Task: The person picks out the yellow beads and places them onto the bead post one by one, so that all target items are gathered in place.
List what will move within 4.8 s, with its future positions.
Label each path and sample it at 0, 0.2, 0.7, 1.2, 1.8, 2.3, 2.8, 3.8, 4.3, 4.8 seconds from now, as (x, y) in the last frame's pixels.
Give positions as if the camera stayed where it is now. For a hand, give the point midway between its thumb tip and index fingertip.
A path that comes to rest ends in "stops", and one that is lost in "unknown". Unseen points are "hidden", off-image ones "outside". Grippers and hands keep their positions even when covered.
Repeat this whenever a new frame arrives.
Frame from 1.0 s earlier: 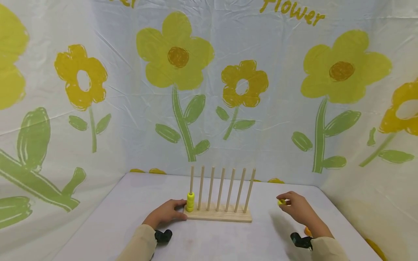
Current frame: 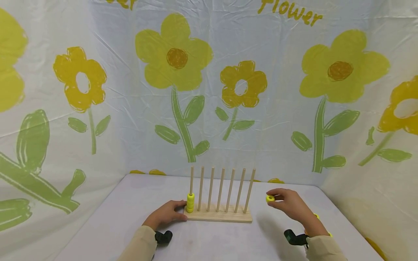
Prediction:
yellow bead: (270, 199) (268, 197) (260, 194) (249, 190) (239, 184) (231, 179) (221, 175) (204, 165) (198, 163) (194, 162)
right hand: (268, 201) (267, 200) (259, 195) (249, 191) (238, 186) (230, 181) (220, 176) (203, 166) (198, 163) (193, 163)

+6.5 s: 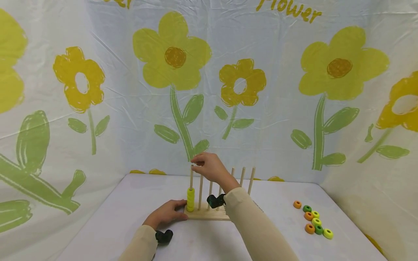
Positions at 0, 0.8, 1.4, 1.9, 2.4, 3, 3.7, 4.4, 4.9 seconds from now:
right hand: (191, 166) (203, 163) (234, 157) (254, 159) (272, 166) (288, 177) (299, 191) (309, 208) (313, 216)

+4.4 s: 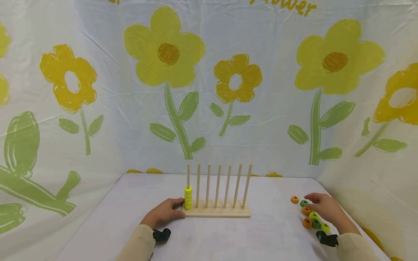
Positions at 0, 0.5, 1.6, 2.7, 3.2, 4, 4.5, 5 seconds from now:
yellow bead: (313, 216) (313, 216) (312, 216) (301, 205) (288, 201) (272, 198) (263, 196) (254, 193)
right hand: (306, 203) (310, 211) (315, 218) (301, 206) (288, 201) (271, 200) (262, 198) (253, 195)

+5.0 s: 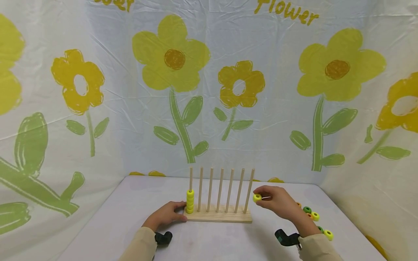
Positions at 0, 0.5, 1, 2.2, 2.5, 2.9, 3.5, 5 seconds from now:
yellow bead: (257, 197) (247, 191) (235, 184) (209, 170) (204, 167) (198, 165) (194, 164) (191, 188)
right hand: (255, 200) (246, 192) (235, 186) (208, 170) (203, 168) (197, 165) (193, 164) (192, 166)

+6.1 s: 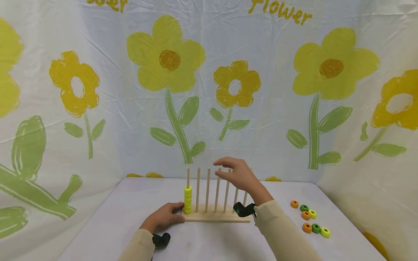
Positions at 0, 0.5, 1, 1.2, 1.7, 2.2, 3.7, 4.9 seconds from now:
right hand: (215, 170) (232, 172) (249, 177) (256, 180) (271, 188) (285, 198) (319, 229) (325, 230)

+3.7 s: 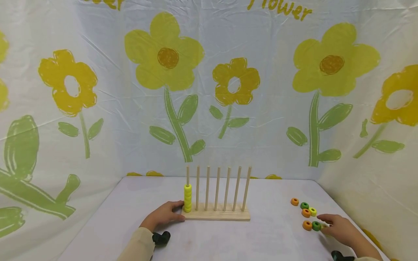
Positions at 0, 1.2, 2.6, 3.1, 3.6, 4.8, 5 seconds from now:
yellow bead: (325, 227) (325, 224) (286, 198) (276, 194) (266, 191) (238, 179) (234, 176)
right hand: (319, 227) (325, 228) (286, 200) (277, 195) (266, 191) (238, 180) (234, 177)

